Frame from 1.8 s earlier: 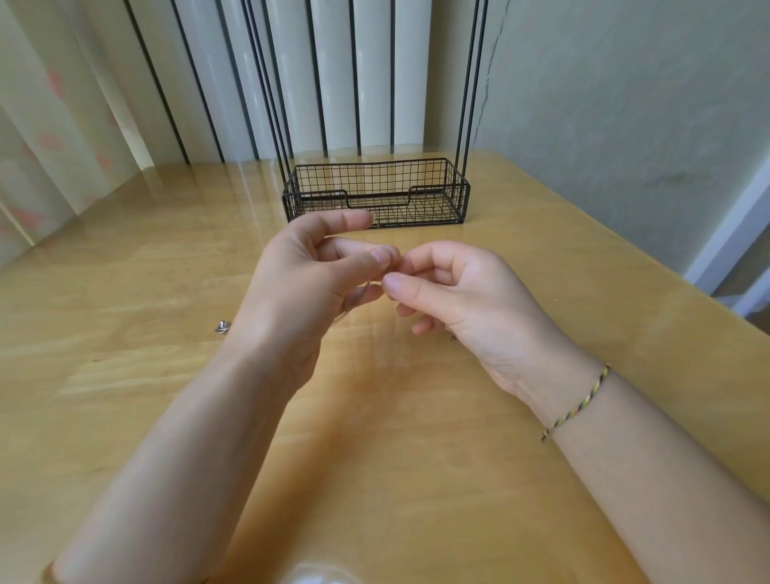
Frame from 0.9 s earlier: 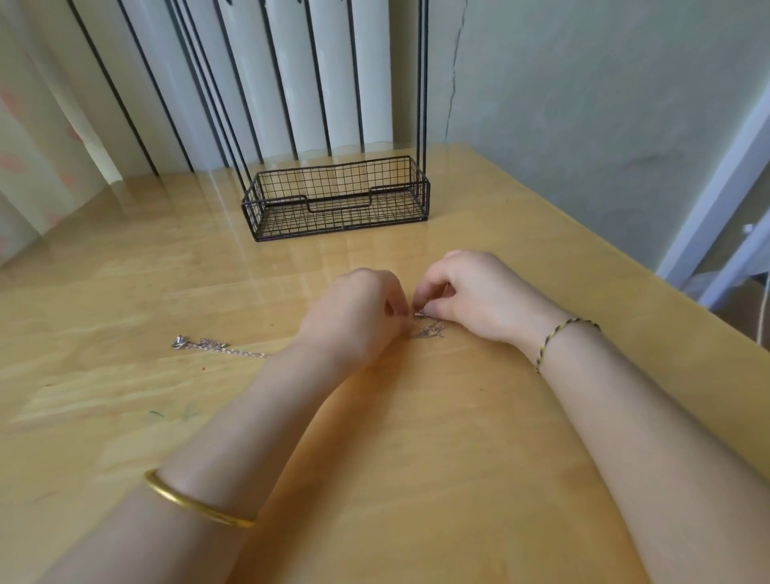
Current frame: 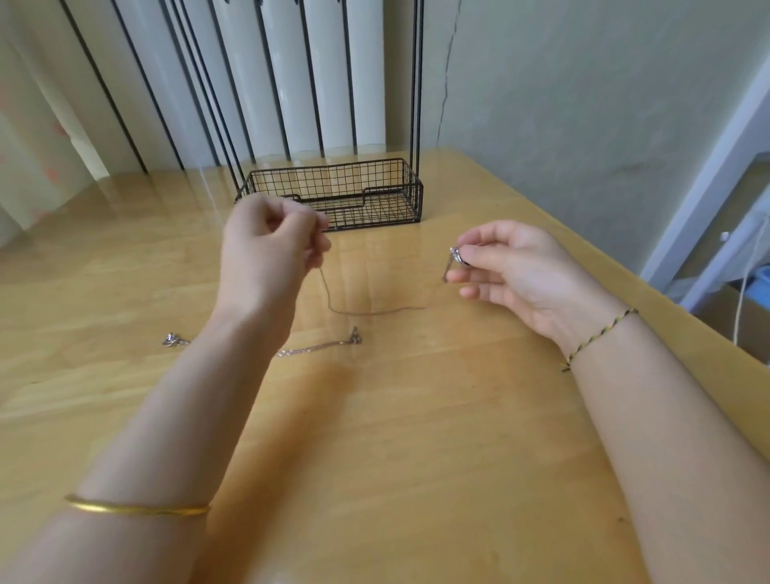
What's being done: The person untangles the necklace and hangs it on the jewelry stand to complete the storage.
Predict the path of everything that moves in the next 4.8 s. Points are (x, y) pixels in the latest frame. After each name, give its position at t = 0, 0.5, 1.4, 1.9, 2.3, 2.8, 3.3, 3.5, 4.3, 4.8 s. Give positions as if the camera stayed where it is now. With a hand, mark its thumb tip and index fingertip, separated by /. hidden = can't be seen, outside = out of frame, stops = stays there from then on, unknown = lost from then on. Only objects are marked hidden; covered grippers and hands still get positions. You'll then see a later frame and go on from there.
thin necklace with purple pendant: (458, 256) (412, 256) (410, 257) (399, 258) (400, 253) (423, 243) (405, 259) (397, 260) (400, 257) (417, 304)
left hand: (303, 219)/(307, 215) (403, 259)/(426, 257) (311, 227)/(320, 224) (422, 270)/(405, 274) (382, 258)/(376, 270) (365, 265)/(367, 264) (395, 260)/(412, 251) (399, 264)/(406, 268) (346, 163)/(350, 170) (325, 138)/(331, 127)
right hand: (458, 251)/(458, 245) (414, 248)/(433, 224) (415, 246)/(410, 241) (403, 244)/(415, 232) (405, 260)/(416, 228) (425, 259)/(432, 221) (409, 271)/(418, 231) (404, 274)/(413, 237) (410, 265)/(394, 249) (423, 301)/(405, 273)

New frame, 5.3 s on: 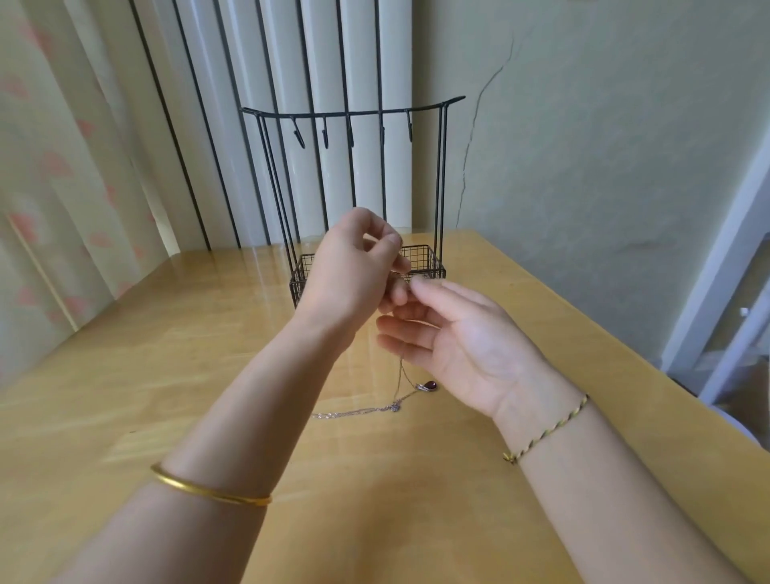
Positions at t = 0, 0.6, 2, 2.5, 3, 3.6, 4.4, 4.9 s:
left hand: (390, 234)/(396, 244) (398, 234)/(400, 220) (405, 240)/(411, 253) (405, 234)/(409, 240) (404, 240)/(413, 243) (403, 241)/(413, 242) (403, 232)/(410, 233) (408, 236)/(416, 240)
right hand: (405, 278)/(398, 293) (420, 236)/(422, 253) (412, 243)/(411, 232) (421, 232)/(412, 232) (420, 241)/(420, 260) (419, 249)/(427, 258) (416, 243)/(422, 250) (416, 252)/(433, 255)

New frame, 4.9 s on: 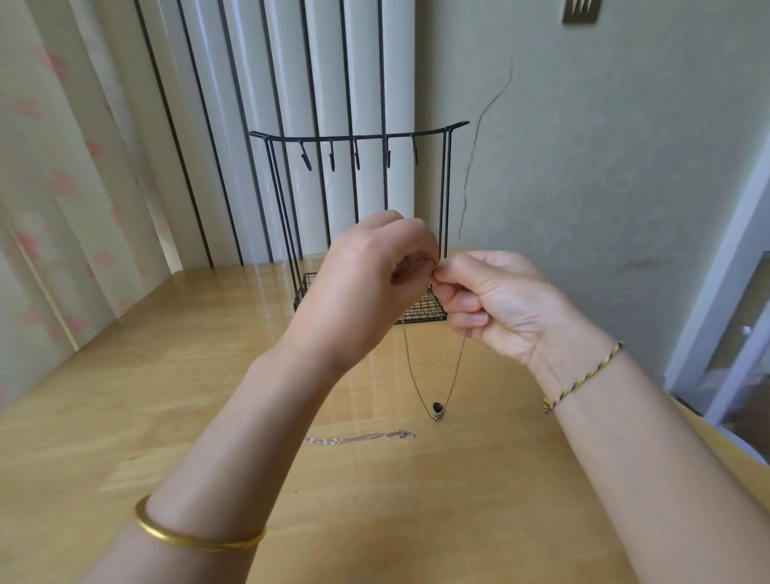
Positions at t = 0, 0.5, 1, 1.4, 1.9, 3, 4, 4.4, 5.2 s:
thin necklace with purple pendant: (438, 411) (437, 410) (436, 411) (435, 409) (435, 410) (433, 410) (410, 374) (410, 371) (411, 377)
left hand: (418, 262)/(425, 265) (418, 268)/(422, 273) (424, 272)/(418, 278) (421, 275)/(425, 276) (422, 277)/(428, 280) (416, 268)/(423, 275) (381, 256)/(381, 255) stops
right hand: (425, 277)/(443, 281) (422, 281)/(424, 286) (426, 281)/(432, 296) (426, 281)/(436, 294) (428, 283)/(440, 293) (422, 279)/(443, 293) (385, 255)/(391, 257) (390, 255)/(390, 273) (389, 259)/(399, 275)

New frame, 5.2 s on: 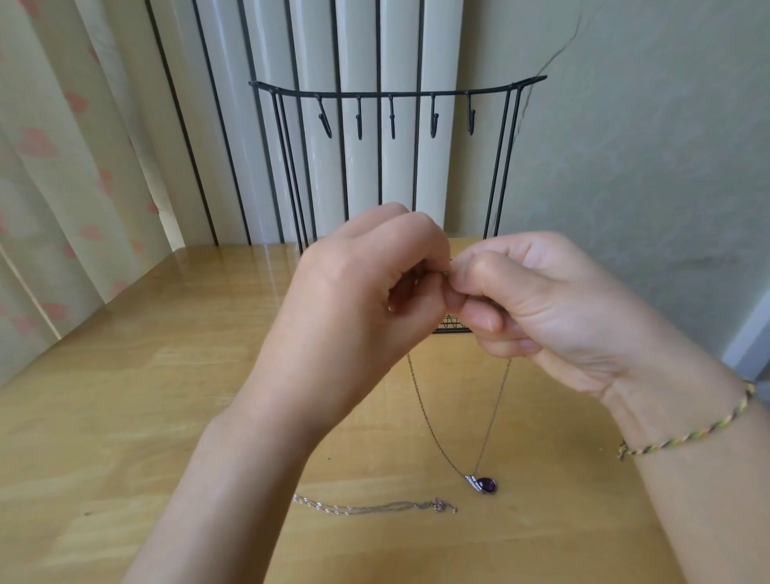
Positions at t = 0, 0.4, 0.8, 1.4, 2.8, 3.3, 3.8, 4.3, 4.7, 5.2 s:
thin necklace with purple pendant: (479, 483) (479, 483) (480, 483) (481, 483) (471, 475) (459, 458) (461, 280) (431, 277) (427, 286) (437, 288)
left hand: (425, 280)/(430, 281) (412, 261)/(421, 254) (374, 243)/(374, 225) (379, 226)/(372, 219) (385, 216)/(382, 212) (376, 198)/(388, 179) (455, 103)/(462, 132) (416, 95)/(420, 102) (416, 117)/(429, 117) (389, 188)/(401, 172)
right hand: (445, 279)/(466, 313) (445, 278)/(451, 308) (410, 293)/(401, 319) (387, 290)/(377, 314) (401, 272)/(388, 287) (428, 240)/(423, 239) (486, 86)/(472, 86) (499, 108)/(480, 115) (478, 142)/(471, 151) (488, 213)/(473, 206)

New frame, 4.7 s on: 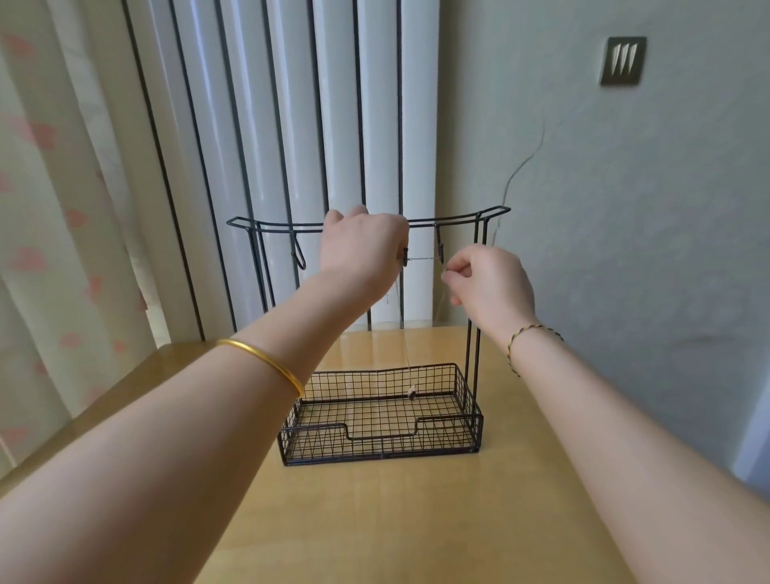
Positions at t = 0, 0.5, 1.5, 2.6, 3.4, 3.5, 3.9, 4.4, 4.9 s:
left hand: (388, 246)/(401, 245) (356, 331)/(367, 315) outside outside outside outside outside outside outside
right hand: (450, 265)/(445, 272) (461, 347)/(445, 340) outside (470, 536)/(470, 563) outside outside outside outside outside

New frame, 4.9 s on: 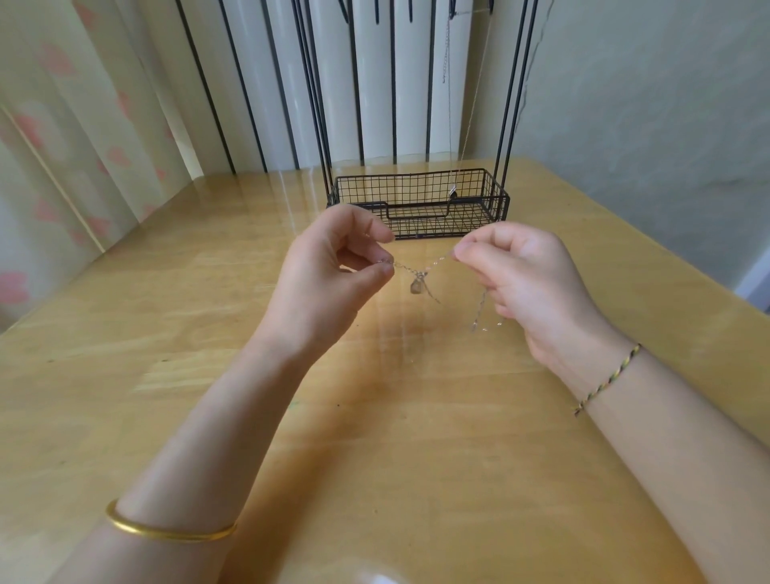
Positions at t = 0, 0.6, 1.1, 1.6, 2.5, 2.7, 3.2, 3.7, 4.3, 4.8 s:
silver necklace with silver pendant: (419, 281) (425, 258) (409, 256) (425, 250) (415, 315) (385, 321) (403, 237) (403, 263) (384, 290) (401, 245)
left hand: (386, 272)/(390, 243) (366, 254)/(380, 256) (365, 254)/(376, 241) (371, 246)/(372, 235) (335, 301)/(358, 295) (325, 284)/(348, 270) (273, 192)/(347, 210) (227, 174)/(318, 196) (238, 168)/(328, 185) (275, 37)/(360, 84)
right hand: (455, 249)/(457, 257) (472, 241)/(472, 249) (458, 242)/(458, 254) (454, 256)/(452, 261) (501, 225)/(493, 202) (518, 243)/(509, 215) (522, 262)/(524, 233) (507, 221)/(471, 239) (505, 189)/(419, 231) (403, 234)/(396, 222)

